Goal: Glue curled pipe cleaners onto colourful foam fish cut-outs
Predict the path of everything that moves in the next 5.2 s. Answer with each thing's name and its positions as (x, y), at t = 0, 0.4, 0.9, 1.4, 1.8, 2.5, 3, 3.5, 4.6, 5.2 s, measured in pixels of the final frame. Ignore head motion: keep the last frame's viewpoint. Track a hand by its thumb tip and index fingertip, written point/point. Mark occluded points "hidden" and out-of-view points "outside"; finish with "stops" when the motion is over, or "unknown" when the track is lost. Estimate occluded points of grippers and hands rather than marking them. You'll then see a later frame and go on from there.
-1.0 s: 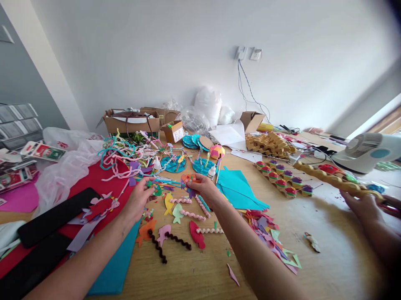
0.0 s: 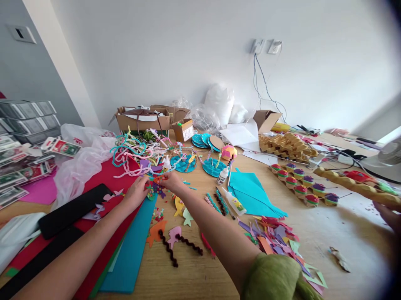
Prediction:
orange foam fish with coloured dots: (159, 178) (158, 176) (176, 196) (208, 274) (225, 277) (193, 260) (150, 279) stops
left hand: (151, 190)/(149, 187) (150, 183)/(150, 177) (169, 199)/(166, 193) (201, 261)/(202, 262) (207, 261)/(209, 253) (187, 258)/(195, 260) (141, 276)/(154, 260) (142, 276)/(150, 281) (142, 207)/(144, 210) (142, 195)/(142, 189)
right hand: (156, 183)/(159, 183) (159, 181)/(161, 179) (189, 190)/(187, 197) (209, 272)/(207, 259) (225, 275)/(228, 272) (223, 273)/(218, 266) (202, 274)/(195, 276) (185, 223)/(182, 228) (160, 192)/(163, 189) (162, 193)/(166, 192)

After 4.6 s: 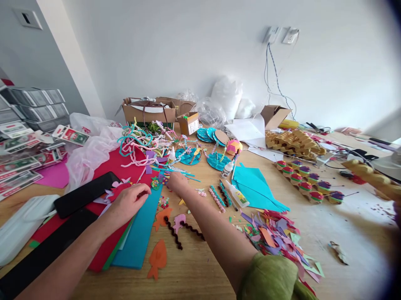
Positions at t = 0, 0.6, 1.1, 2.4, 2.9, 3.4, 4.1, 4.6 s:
purple foam fish with coloured dots: (162, 176) (166, 176) (171, 203) (198, 274) stops
translucent white glue bottle: (236, 194) (236, 194) (236, 194) (236, 194) (236, 194) (236, 194) (233, 193) (232, 210)
left hand: (150, 194)/(151, 197) (151, 182)/(150, 177) (171, 199)/(170, 195) (191, 256)/(205, 257) (158, 262)/(167, 267) (150, 264)/(162, 268) (158, 241)/(173, 240) (182, 229)/(184, 209)
right hand: (165, 182)/(168, 179) (168, 181)/(173, 181) (178, 208)/(180, 203) (211, 269)/(205, 274) (207, 265)/(203, 272) (207, 253)/(202, 259) (236, 197)/(239, 196) (237, 218)/(228, 210)

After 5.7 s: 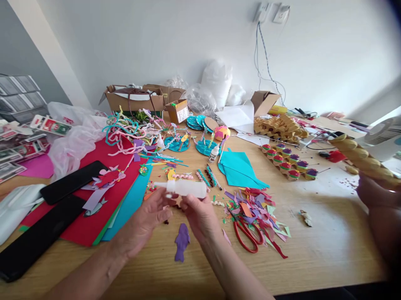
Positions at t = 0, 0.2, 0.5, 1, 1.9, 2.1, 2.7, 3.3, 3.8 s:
orange foam fish with coloured dots: (146, 230) (146, 230) (142, 232) (143, 232) (135, 217) (127, 210) (116, 183) (132, 203) hidden
translucent white glue bottle: (187, 189) (189, 195) (165, 211) (158, 215) (183, 200) (184, 200) (182, 203) (183, 202) (190, 197)
left hand: (174, 208)/(176, 188) (141, 218)/(144, 216) (136, 233)/(144, 232) (136, 235)/(143, 229) (139, 218)/(141, 213) (134, 207)/(130, 202) (118, 187)/(112, 183) (129, 208)/(132, 209) unknown
right hand: (188, 195)/(189, 185) (186, 200)/(189, 189) (156, 224)/(160, 210) (149, 229)/(157, 219) (181, 205)/(183, 196) (181, 205)/(183, 196) (181, 207)/(181, 196) (182, 207)/(183, 196) (188, 202)/(188, 191)

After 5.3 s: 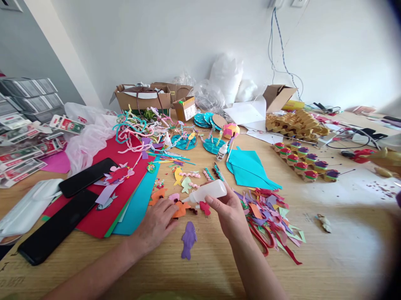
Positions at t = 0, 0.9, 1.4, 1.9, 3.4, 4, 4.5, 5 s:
orange foam fish with coloured dots: (180, 209) (165, 189) (147, 185) (141, 172) (153, 230) stops
translucent white glue bottle: (207, 192) (214, 190) (208, 193) (207, 194) (163, 212) (161, 213) stops
left hand: (174, 216)/(180, 212) (167, 186)/(164, 187) (150, 181)/(144, 179) (140, 176)/(135, 172) (145, 239)/(158, 233) stops
right hand: (205, 196)/(206, 187) (213, 194)/(214, 186) (207, 197)/(206, 188) (205, 198)/(205, 188) (155, 225)/(162, 220) (155, 224)/(161, 219) stops

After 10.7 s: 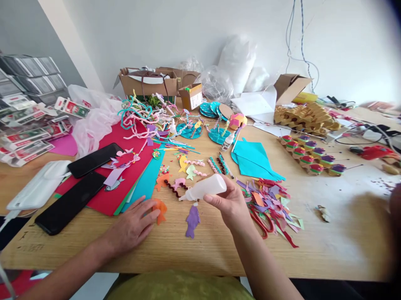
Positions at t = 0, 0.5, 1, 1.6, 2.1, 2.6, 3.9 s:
orange foam fish with coloured dots: (160, 211) (172, 220) (164, 211) (160, 214) (163, 213) (156, 214) (156, 214)
translucent white glue bottle: (205, 188) (221, 212) (217, 208) (210, 205) (216, 208) (214, 213) (209, 213)
left hand: (149, 219)/(160, 213) (162, 225)/(173, 222) (155, 216)/(165, 216) (151, 224)/(158, 222) (156, 229)/(169, 224) (189, 234)/(195, 230) (184, 232)/(193, 230)
right hand: (201, 198)/(204, 188) (213, 221)/(218, 213) (210, 215)/(214, 206) (204, 213)/(210, 207) (208, 216)/(213, 209) (206, 220)/(210, 213) (201, 218)/(208, 219)

